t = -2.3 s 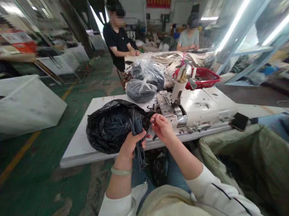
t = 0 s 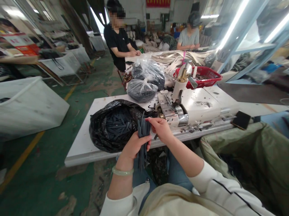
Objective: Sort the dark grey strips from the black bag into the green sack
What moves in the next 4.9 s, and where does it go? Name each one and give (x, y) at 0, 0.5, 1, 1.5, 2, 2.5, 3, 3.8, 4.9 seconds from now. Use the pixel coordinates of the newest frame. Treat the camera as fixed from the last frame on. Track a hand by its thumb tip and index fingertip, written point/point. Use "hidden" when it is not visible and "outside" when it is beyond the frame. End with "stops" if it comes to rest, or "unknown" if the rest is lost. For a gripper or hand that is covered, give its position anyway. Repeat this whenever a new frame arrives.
bundle of dark grey strips: (143, 139) (136, 138) (133, 136) (131, 136) (138, 136) (134, 134) (135, 136) (136, 139) (139, 137)
dark grey strip: hidden (148, 125) (146, 127) (148, 127) (153, 128) (176, 112) (202, 120) hidden hidden
dark grey strip: hidden hidden (141, 120) (139, 120) (146, 121) (142, 119) (144, 120) (156, 128) (176, 111)
left hand: (153, 136)/(150, 138) (144, 129)/(144, 132) (140, 127)/(139, 130) (139, 129)/(136, 130) (147, 130)/(143, 132) (140, 126)/(138, 130) (142, 127)/(140, 130) (145, 134)/(144, 135) (148, 132)/(145, 132)
right hand: (149, 117)/(145, 122) (154, 116)/(151, 120) (156, 121)/(151, 122) (161, 120)/(156, 121) (156, 126)/(154, 127) (177, 113)/(178, 120) (204, 119)/(200, 126) (162, 119)/(160, 121) (175, 112)/(176, 119)

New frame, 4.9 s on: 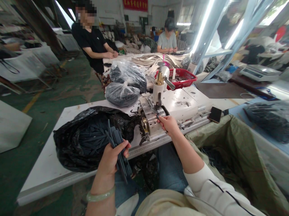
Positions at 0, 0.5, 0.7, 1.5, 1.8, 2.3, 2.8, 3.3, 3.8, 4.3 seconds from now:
bundle of dark grey strips: (118, 150) (116, 152) (119, 152) (124, 155) (122, 150) (118, 150) (111, 148) (112, 146) (114, 145) (119, 147)
dark grey strip: (158, 114) (179, 119) (204, 127) hidden hidden hidden hidden hidden hidden hidden
dark grey strip: hidden hidden hidden hidden (134, 143) (137, 140) (134, 154) (159, 119) (160, 115) hidden
left hand: (129, 142)/(126, 142) (127, 143)/(125, 144) (128, 143)/(126, 145) (136, 149)/(133, 151) (131, 141)/(131, 144) (126, 140)/(127, 142) (120, 138)/(118, 140) (123, 137)/(121, 139) (124, 137)/(121, 139) (125, 135)/(125, 140)
right hand: (158, 115)/(159, 122) (179, 118)/(174, 123) (206, 131)/(203, 134) (130, 138)/(131, 135) (140, 132)/(141, 131) (153, 138)/(149, 136) (137, 159)/(135, 149) (158, 121)/(158, 129) (161, 116)/(161, 120) unknown

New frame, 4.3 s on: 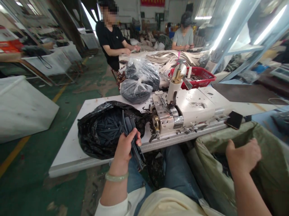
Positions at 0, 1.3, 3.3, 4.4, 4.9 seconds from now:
bundle of dark grey strips: (133, 140) (136, 144) (136, 140) (137, 145) (135, 142)
dark grey strip: hidden hidden hidden (155, 134) (157, 140)
left hand: (139, 130)/(138, 135) (143, 135)/(141, 138) (144, 133)/(142, 134) (145, 136)/(144, 138) (145, 138)/(143, 135)

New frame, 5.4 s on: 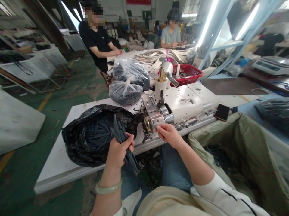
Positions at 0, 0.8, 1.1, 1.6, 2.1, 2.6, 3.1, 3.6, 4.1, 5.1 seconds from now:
bundle of dark grey strips: (124, 145) (124, 145) (134, 143) (126, 157) (126, 147) (130, 152) (126, 148) (126, 149) (133, 154) (125, 152)
dark grey strip: (156, 125) (210, 123) hidden hidden hidden hidden hidden hidden hidden hidden
dark grey strip: hidden hidden hidden (136, 126) (138, 132) (144, 129) (161, 114) (213, 125) hidden hidden
left hand: (135, 136)/(131, 137) (132, 135)/(130, 137) (144, 136)/(140, 137) (136, 143)/(133, 144) (135, 140)/(135, 142) (141, 140)/(138, 144) (135, 137)/(133, 139) (134, 136)/(132, 138) (145, 143)/(142, 145) (136, 142)/(134, 144)
right hand: (156, 127)/(156, 133) (209, 128)/(205, 132) (189, 130)/(186, 128) (140, 119)/(137, 119) (141, 127)/(139, 127) (145, 130)/(143, 130) (163, 117)/(164, 121) (211, 129)/(207, 132) (135, 133)/(137, 136) (148, 123)/(144, 126)

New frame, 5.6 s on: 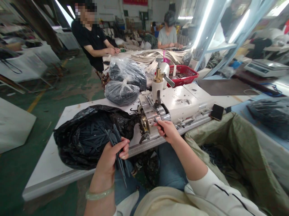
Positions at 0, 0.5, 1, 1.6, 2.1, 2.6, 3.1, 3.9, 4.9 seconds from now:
bundle of dark grey strips: (119, 151) (120, 152) (123, 150) (124, 161) (124, 162) (132, 155) (125, 152) (126, 153) (128, 157)
dark grey strip: (157, 121) (160, 114) hidden hidden hidden hidden hidden hidden hidden
dark grey strip: hidden hidden hidden (133, 140) (141, 141) (146, 133) (158, 117) (204, 124) hidden
left hand: (129, 142)/(127, 142) (129, 141)/(128, 142) (134, 140)/(133, 141) (135, 149)/(136, 150) (136, 147)/(139, 152) (144, 146)/(140, 146) (136, 141)/(134, 143) (136, 142)/(133, 143) (139, 144)/(140, 147)
right hand: (157, 119)/(156, 126) (160, 114)/(160, 119) (206, 133)/(210, 131) (136, 132)/(139, 143) (148, 124)/(144, 130) (148, 132)/(144, 134) (156, 119)/(155, 125) (206, 131)/(206, 134) (148, 126)/(145, 126)

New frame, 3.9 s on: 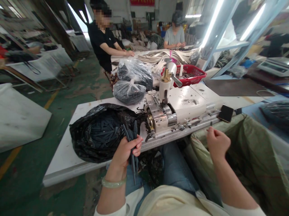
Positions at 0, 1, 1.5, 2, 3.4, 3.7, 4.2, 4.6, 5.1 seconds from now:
bundle of dark grey strips: (133, 149) (135, 153) (136, 151) (134, 149) (134, 156) (137, 155) (140, 150) (137, 150) (136, 150)
dark grey strip: hidden (148, 133) (151, 131) (164, 113) hidden hidden hidden hidden hidden
dark grey strip: hidden hidden hidden hidden (145, 132) (149, 132) (160, 118) (165, 113) (221, 133)
left hand: (143, 138)/(140, 140) (146, 141)/(147, 144) (148, 141)/(149, 144) (144, 138)/(145, 140) (147, 144)/(143, 146) (147, 139)/(146, 146) (151, 140)/(148, 141) (148, 138)/(145, 140) (148, 138)/(146, 140)
right hand: (213, 132)/(213, 135) (154, 124)/(151, 124) (155, 127)/(153, 126) (164, 114)/(165, 120) (150, 121)/(147, 123) (153, 122)/(151, 125) (160, 120)/(158, 125) (165, 114)/(165, 119) (218, 131)/(221, 133)

